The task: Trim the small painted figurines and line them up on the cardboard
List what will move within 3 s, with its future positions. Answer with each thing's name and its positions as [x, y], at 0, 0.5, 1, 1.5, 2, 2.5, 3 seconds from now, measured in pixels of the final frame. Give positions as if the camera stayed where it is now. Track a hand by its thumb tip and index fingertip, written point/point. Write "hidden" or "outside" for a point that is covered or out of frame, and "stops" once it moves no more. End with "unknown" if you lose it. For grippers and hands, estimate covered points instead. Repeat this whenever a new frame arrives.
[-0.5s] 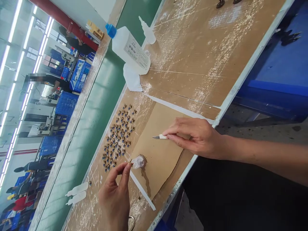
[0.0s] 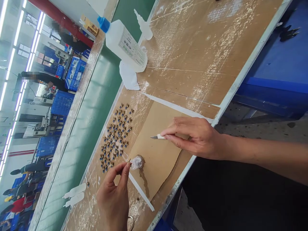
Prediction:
small painted figurine: [129, 161] [130, 163] [128, 211] [136, 204] [137, 202] stops
left hand: [128, 165]/[125, 164] [128, 167]/[123, 166] [125, 209]/[121, 213] [132, 206]/[132, 210] [133, 204]/[133, 207] [134, 203]/[134, 207] [135, 202]/[135, 205]

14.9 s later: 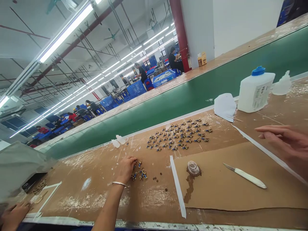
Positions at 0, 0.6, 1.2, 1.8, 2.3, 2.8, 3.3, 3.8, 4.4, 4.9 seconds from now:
small painted figurine: hidden [153, 165] [193, 161] [195, 159] [196, 159] [191, 161] [159, 189] [164, 189] stops
left hand: [138, 160]/[137, 160] [152, 167]/[150, 166] [192, 162]/[190, 163] [195, 160]/[193, 162] [196, 161]/[193, 162] [192, 163]/[187, 165] [161, 190]/[155, 189] [162, 190]/[158, 188] stops
right hand: [264, 134]/[258, 131] [265, 134]/[259, 132] [274, 134]/[264, 132] [281, 133]/[270, 131] [281, 134]/[272, 131] [287, 132]/[276, 130] [282, 136]/[275, 131] [277, 134]/[269, 135] [274, 135]/[267, 133] [276, 135]/[268, 132]

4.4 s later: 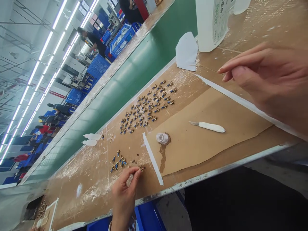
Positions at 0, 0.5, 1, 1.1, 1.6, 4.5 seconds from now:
right hand: [230, 71]/[222, 71] [232, 71]/[222, 70] [235, 70]/[222, 71] [238, 68]/[223, 70] [235, 69]/[222, 69] [209, 159]/[196, 157]

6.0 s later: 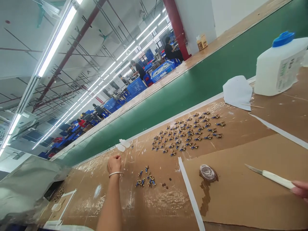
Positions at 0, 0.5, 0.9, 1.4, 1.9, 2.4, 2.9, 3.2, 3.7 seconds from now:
small painted figurine: hidden [116, 179] [130, 174] [182, 177] [202, 163] [202, 164] [204, 165] [173, 169] [163, 183]
left hand: [123, 156]/[120, 157] [118, 177]/[117, 178] [131, 178]/[129, 174] [186, 179]/[179, 176] [206, 166]/[202, 165] [208, 166]/[205, 167] [210, 166]/[206, 167] [181, 174]/[170, 169] [164, 185]/[158, 182]

